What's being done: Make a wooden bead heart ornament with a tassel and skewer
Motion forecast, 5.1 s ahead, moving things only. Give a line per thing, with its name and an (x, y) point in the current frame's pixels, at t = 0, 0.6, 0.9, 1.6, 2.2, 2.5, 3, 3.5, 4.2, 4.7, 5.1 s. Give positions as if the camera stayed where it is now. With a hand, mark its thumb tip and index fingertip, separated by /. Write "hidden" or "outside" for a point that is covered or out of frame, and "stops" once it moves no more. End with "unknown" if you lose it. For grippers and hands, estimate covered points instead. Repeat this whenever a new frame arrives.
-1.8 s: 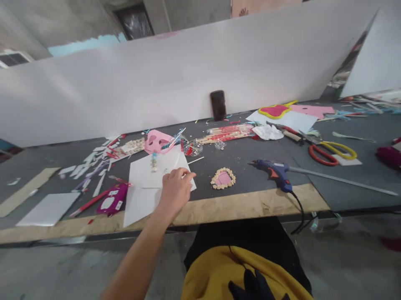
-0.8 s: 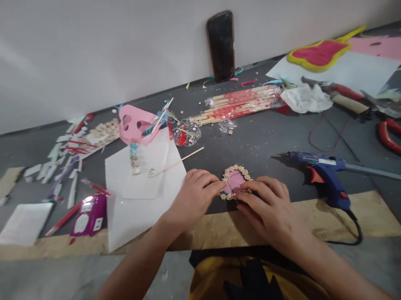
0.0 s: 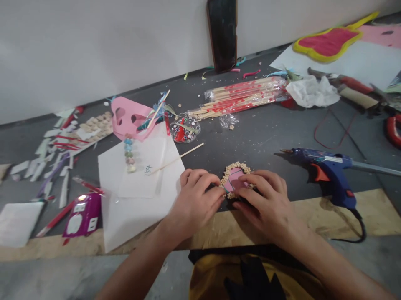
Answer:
small wooden flower bead: hidden hidden hidden hidden (227, 206) (226, 202) (225, 193) (224, 192) (226, 192) (222, 186) (222, 186)
left hand: (223, 195)/(224, 193) (220, 192)/(224, 191) (218, 188)/(222, 189) (216, 187)/(217, 186) (222, 196)/(220, 187) (228, 206)/(224, 200) (221, 193)/(220, 184) (220, 193)/(219, 185) (221, 193)/(224, 191) (224, 195)/(223, 184) (228, 194)/(222, 182)
right hand: (238, 199)/(235, 193) (247, 194)/(238, 189) (238, 196)/(233, 189) (226, 195)/(226, 193) (260, 192)/(253, 185) (246, 197)/(240, 187) (235, 196)/(230, 186) (232, 192)/(228, 187) (321, 188)/(324, 182) (324, 187)/(341, 179) (267, 176)/(255, 160)

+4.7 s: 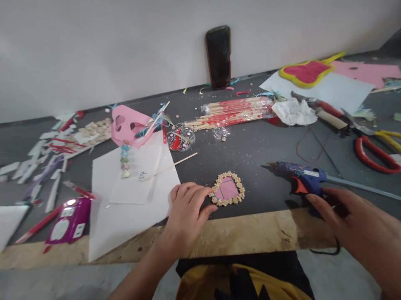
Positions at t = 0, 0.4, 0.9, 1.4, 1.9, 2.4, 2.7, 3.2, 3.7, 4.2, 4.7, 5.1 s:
blue hot glue gun: (306, 178) (306, 178) (306, 178) (306, 178) (306, 178) (306, 178) (306, 178) (307, 178) (318, 175) (281, 208) (263, 208) (256, 203)
right hand: (304, 198)/(319, 191) (252, 185)/(243, 170) (245, 180)/(234, 173) (244, 198)/(233, 177) (244, 199)/(236, 183) (242, 206)/(235, 189) (240, 206)/(235, 189) (307, 192)/(322, 192) (313, 191)/(309, 188) (272, 221)/(263, 216) (259, 222)/(253, 224) (252, 215)/(251, 225)

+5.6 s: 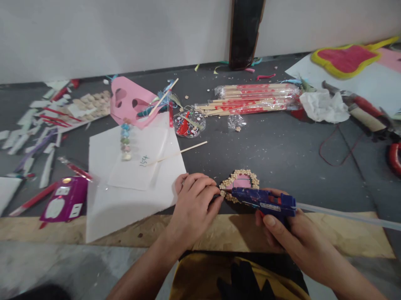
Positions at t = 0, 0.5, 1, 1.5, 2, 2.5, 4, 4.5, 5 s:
pink heart ornament with wooden bead border: (241, 183) (241, 183) (241, 183) (241, 183) (241, 183) (241, 183) (235, 191) stops
blue hot glue gun: (268, 203) (269, 202) (269, 202) (269, 204) (315, 189) (298, 164) stops
right hand: (264, 214)/(258, 199) (263, 214)/(258, 204) (262, 213)/(256, 199) (263, 215)/(258, 202) (315, 186)/(292, 196) (299, 176)/(292, 171) (229, 182)/(222, 185) (231, 180)/(223, 181) (231, 180)/(223, 183)

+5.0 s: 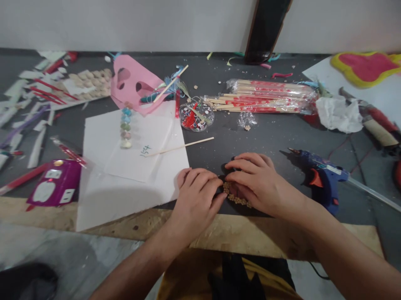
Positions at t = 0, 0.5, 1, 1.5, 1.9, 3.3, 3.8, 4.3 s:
pink heart ornament with wooden bead border: (239, 193) (240, 194) (240, 194) (241, 189) (241, 184) (245, 188) stops
blue hot glue gun: (324, 175) (324, 175) (324, 175) (324, 175) (324, 175) (324, 175) (347, 189) (306, 205)
right hand: (237, 181)/(228, 183) (237, 182)/(228, 183) (236, 181)/(228, 184) (241, 198)/(239, 190) (236, 197)/(234, 195) (318, 206)/(335, 208) (334, 203)/(330, 195) (299, 219)/(288, 210)

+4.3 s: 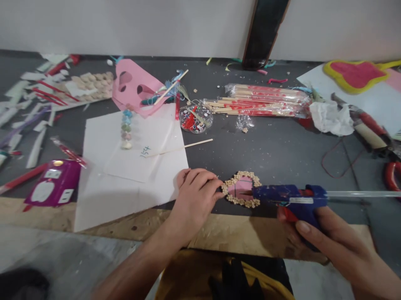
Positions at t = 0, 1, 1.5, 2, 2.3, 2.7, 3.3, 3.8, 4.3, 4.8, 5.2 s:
blue hot glue gun: (298, 202) (282, 205) (297, 198) (328, 180) stops
left hand: (223, 191)/(223, 185) (221, 189)/(223, 185) (222, 189)/(223, 185) (222, 189)/(223, 185) (223, 191)/(223, 184) (223, 190)/(223, 185) (222, 190)/(224, 187) (222, 193)/(222, 183) (235, 205)/(229, 181) (236, 202)/(229, 182) (235, 201)/(231, 183)
right hand: (294, 218)/(284, 210) (281, 226)/(271, 214) (291, 216)/(279, 205) (320, 199)/(313, 187) (237, 204)/(239, 192) (233, 198)/(234, 194) (232, 196)/(234, 194) (250, 201)/(259, 179) (254, 202)/(268, 172) (252, 203)/(258, 174) (252, 207)/(258, 175)

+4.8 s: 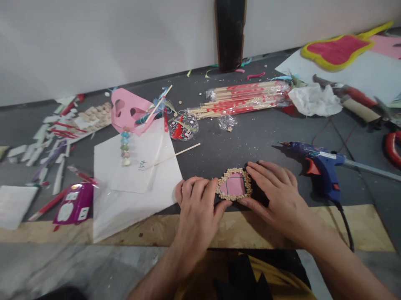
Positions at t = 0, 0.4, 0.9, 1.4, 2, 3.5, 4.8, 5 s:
pink heart ornament with wooden bead border: (234, 184) (234, 184) (234, 184) (234, 184) (234, 184) (234, 184) (225, 173) (225, 173)
left hand: (227, 198)/(218, 180) (226, 197)/(219, 181) (226, 197)/(220, 180) (218, 190)/(215, 168) (218, 189)/(215, 168) (216, 187)/(215, 167) (210, 187)/(212, 166) (210, 187)/(212, 167)
right hand: (242, 197)/(245, 168) (244, 200)/(244, 169) (248, 198)/(249, 166) (247, 194)/(247, 169) (249, 191)/(247, 170) (244, 192)/(241, 164) (221, 187)/(218, 184) (221, 187)/(218, 184)

